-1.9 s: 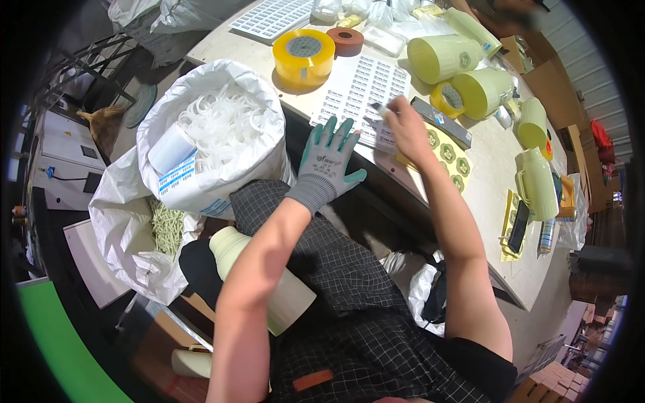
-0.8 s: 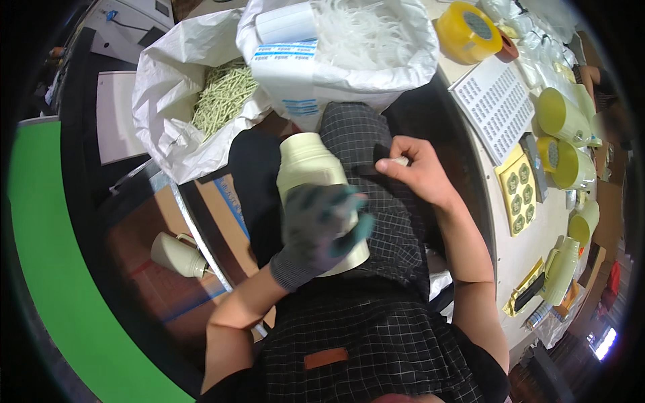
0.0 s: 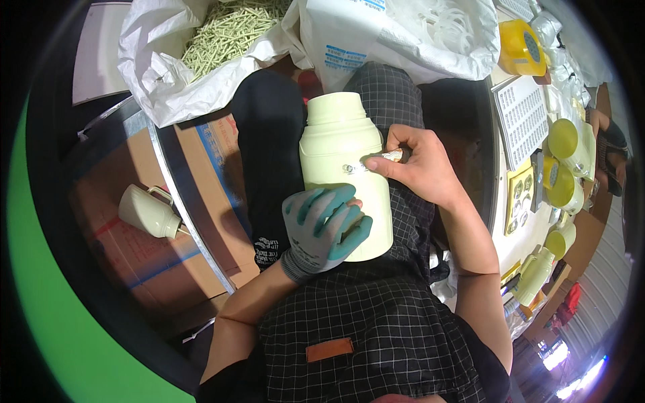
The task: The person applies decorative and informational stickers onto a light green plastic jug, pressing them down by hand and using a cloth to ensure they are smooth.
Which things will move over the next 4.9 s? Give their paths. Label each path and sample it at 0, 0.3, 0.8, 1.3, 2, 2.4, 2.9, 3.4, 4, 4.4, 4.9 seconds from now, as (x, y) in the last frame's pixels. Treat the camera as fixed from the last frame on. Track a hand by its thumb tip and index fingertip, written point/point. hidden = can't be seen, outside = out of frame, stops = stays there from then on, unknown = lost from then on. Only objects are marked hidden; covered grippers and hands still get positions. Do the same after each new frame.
light green plastic jug: (345, 179) (345, 179) (349, 174) (355, 178) (455, 203) (455, 203) (455, 203) (455, 203) (344, 183) (358, 174) (517, 136)
small blade with taped handle: (385, 157) (384, 158) (389, 155) (397, 138) (504, 194) (521, 194) (519, 204) (483, 168) (369, 146) (399, 134) hidden
green flower-shaped sticker: hidden hidden hidden hidden hidden hidden hidden (449, 179) (341, 173) (339, 168) (528, 103)
left hand: (351, 216)/(357, 210) (360, 221)/(357, 205) (364, 218)/(358, 190) (344, 208)/(340, 189) (330, 79)/(328, 42) (506, 183)/(518, 171) (493, 187)/(513, 171) (423, 263)/(445, 214) (364, 241)/(342, 187) (342, 230)/(337, 190) (417, 253)/(433, 221)
right hand: (366, 165)/(398, 162) (367, 167)/(398, 164) (365, 169)/(402, 154) (374, 147)/(401, 135) (505, 196)/(506, 190) (521, 186)/(521, 194) (515, 196)/(519, 207) (465, 165)/(481, 165) (348, 155)/(379, 134) (374, 149)/(406, 125) (510, 182)/(530, 187)

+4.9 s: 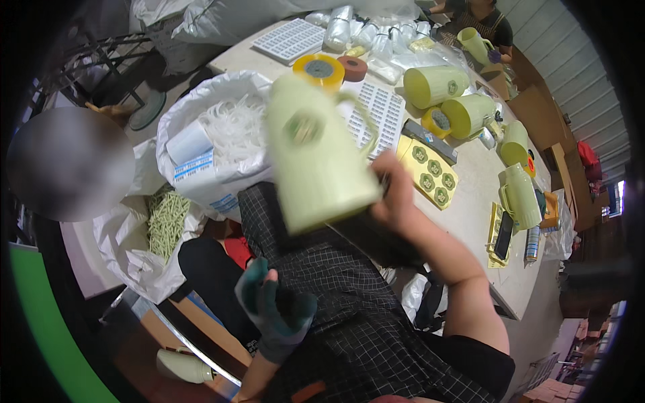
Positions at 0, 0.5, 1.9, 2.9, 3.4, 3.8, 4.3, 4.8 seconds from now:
light green plastic jug: (317, 156) (395, 48) stops
light green plastic jug: (183, 366) (183, 366) (154, 331) (238, 275) (135, 249) (156, 258) (240, 268) (238, 266)
translucent sealing ring: hidden hidden hidden hidden hidden hidden (241, 142) (239, 268)
left hand: (308, 292)/(270, 269) (249, 301)/(220, 296) (203, 346)/(183, 348) (269, 287)/(253, 275) (171, 259)/(119, 267) (196, 265)/(144, 268) (272, 277)/(210, 259) (264, 280)/(239, 275)
right hand: (358, 182)/(367, 169) (405, 132)/(412, 115) (229, 291)/(213, 254) (254, 290)/(236, 255) (168, 263)/(130, 240) (231, 134)/(223, 127) (236, 156)/(236, 150) (269, 294)/(248, 272)

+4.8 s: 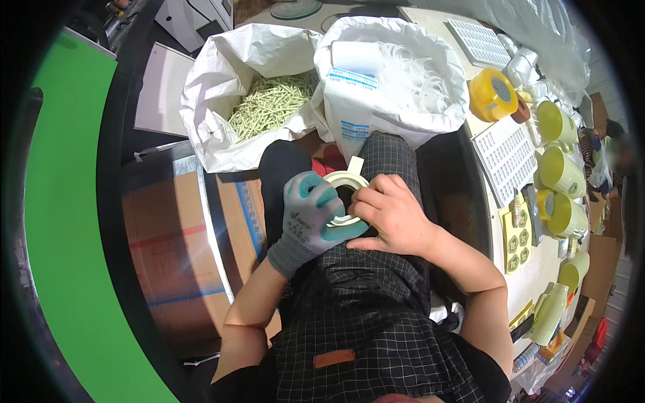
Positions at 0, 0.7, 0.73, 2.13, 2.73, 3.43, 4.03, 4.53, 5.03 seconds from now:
light green plastic jug: (345, 196) (345, 199) (346, 199) (346, 204) (347, 217) (354, 220) (345, 214) stops
small blade with taped handle: (519, 210) (519, 210) (519, 210) (519, 210) (519, 210) (519, 210) (519, 210) (517, 193) (497, 148)
blue and white barcode sticker: hidden hidden hidden (326, 158) (304, 201) (319, 191) hidden hidden hidden
left hand: (357, 225)/(338, 205) (330, 201)/(333, 190) (331, 202)/(333, 190) (322, 168)/(320, 159) (294, 205)/(294, 200) (294, 215)/(278, 202) (361, 242)/(364, 214) (465, 208)/(481, 176) (467, 201)/(477, 173)
right hand: (356, 241)/(356, 210) (344, 241)/(350, 217) (343, 241)/(350, 217) (393, 162)/(391, 154) (370, 280)/(394, 219) (385, 281)/(405, 215) (365, 170)/(373, 143) (517, 198)/(521, 194) (494, 147)/(498, 151)

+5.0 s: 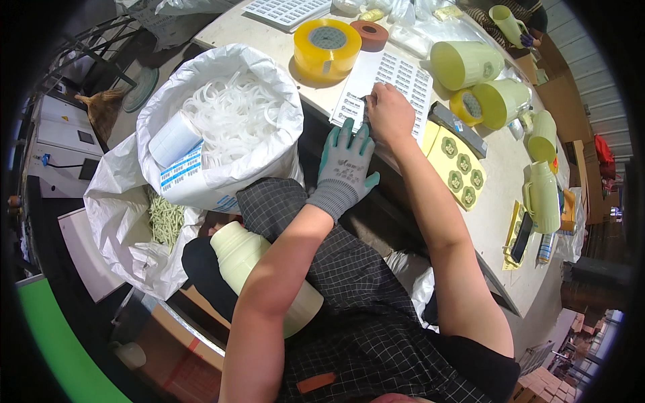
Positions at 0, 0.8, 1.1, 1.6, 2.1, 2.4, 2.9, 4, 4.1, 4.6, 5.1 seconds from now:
light green plastic jug: (266, 279) (265, 283) (272, 280) (271, 279) (264, 283) (251, 305) (258, 280) (258, 280) (258, 280) (245, 307) (243, 308)
small blade with taped handle: (369, 99) (265, 260) (262, 268) (259, 269) (260, 253) (264, 284) (477, 181) (434, 208) (374, 220) (250, 279) (253, 280)
small black-text logo sticker: hidden (263, 269) (265, 276) (263, 275) (262, 273) (230, 298) hidden hidden hidden hidden hidden
green flower-shaped sticker: hidden hidden hidden hidden hidden hidden hidden (407, 219) (352, 232) (261, 286) (264, 287)
left hand: (375, 174)/(367, 139) (278, 301)/(257, 297) (292, 304)/(287, 304) (298, 301)/(277, 296) (288, 304)/(268, 295) (206, 258)/(201, 240) (319, 200)/(308, 174) (406, 259)/(410, 247) (378, 298)/(383, 278) (303, 318)/(259, 311) (294, 316)/(269, 301)
right hand: (368, 97)/(375, 97) (267, 263)/(280, 252) (269, 269)/(279, 258) (267, 268)/(279, 255) (269, 260)/(282, 237) (257, 298)/(262, 275) (468, 171)/(474, 175) (411, 202)/(431, 195) (358, 214)/(379, 203) (253, 278)/(271, 258) (264, 279)/(266, 248)

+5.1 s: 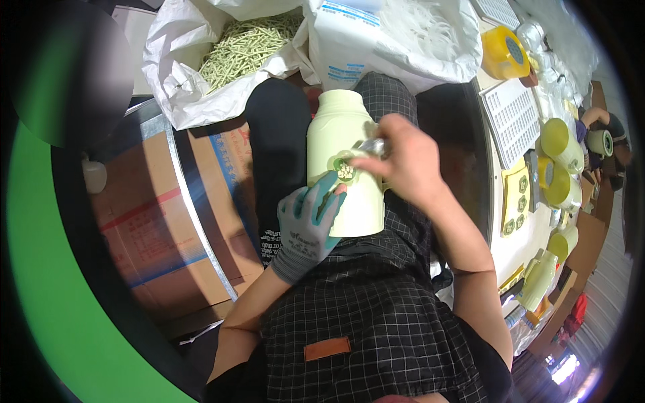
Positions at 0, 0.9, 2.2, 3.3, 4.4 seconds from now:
light green plastic jug: (345, 166) (587, 98) hidden (589, 107) hidden
light green plastic jug: (94, 175) hidden (96, 173) (319, 184) (265, 98)
small blade with taped handle: (372, 147) hidden hidden (511, 144) (511, 144)
left hand: (340, 218)/(337, 184) (405, 203)/(423, 185) (93, 186)/(85, 201) (328, 225)/(278, 203) (284, 130)/(213, 103)
right hand: (356, 159)/(383, 134) (569, 99)/(580, 114) (408, 142)/(415, 119) (315, 201)/(325, 143) (261, 138)/(251, 81)

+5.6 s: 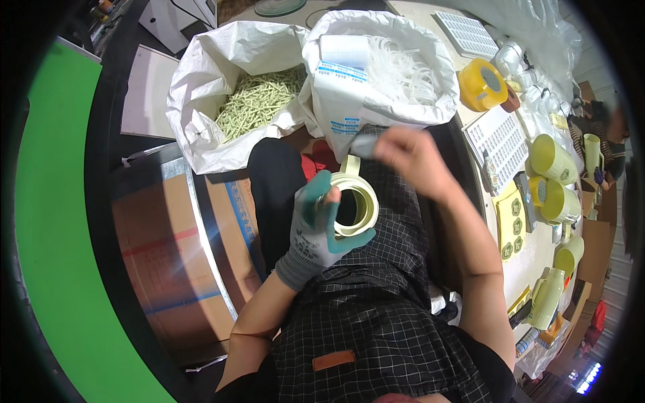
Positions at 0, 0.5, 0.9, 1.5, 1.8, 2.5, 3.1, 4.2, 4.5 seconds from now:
light green plastic jug: (350, 204) (341, 197) (340, 191) (341, 202) (347, 208) (345, 207) (345, 207) (343, 215) (341, 217)
translucent sealing ring: (364, 146) (342, 203) (343, 203) (344, 204) (351, 210) hidden hidden hidden hidden
left hand: (366, 230)/(341, 182) (353, 226)/(333, 206) (347, 219)/(336, 189) (330, 203)/(325, 195) (342, 201)/(334, 194) (332, 139)/(326, 133) (348, 139)/(347, 127) (287, 200)/(287, 196) (291, 207)/(287, 198)
right hand: (381, 148)/(387, 148) (356, 242)/(356, 211) (349, 239)/(355, 219) (346, 237)/(351, 216) (359, 196)/(359, 192) (367, 149)/(377, 130) (355, 142)/(354, 130) (371, 275)/(390, 215) (368, 274)/(387, 219)

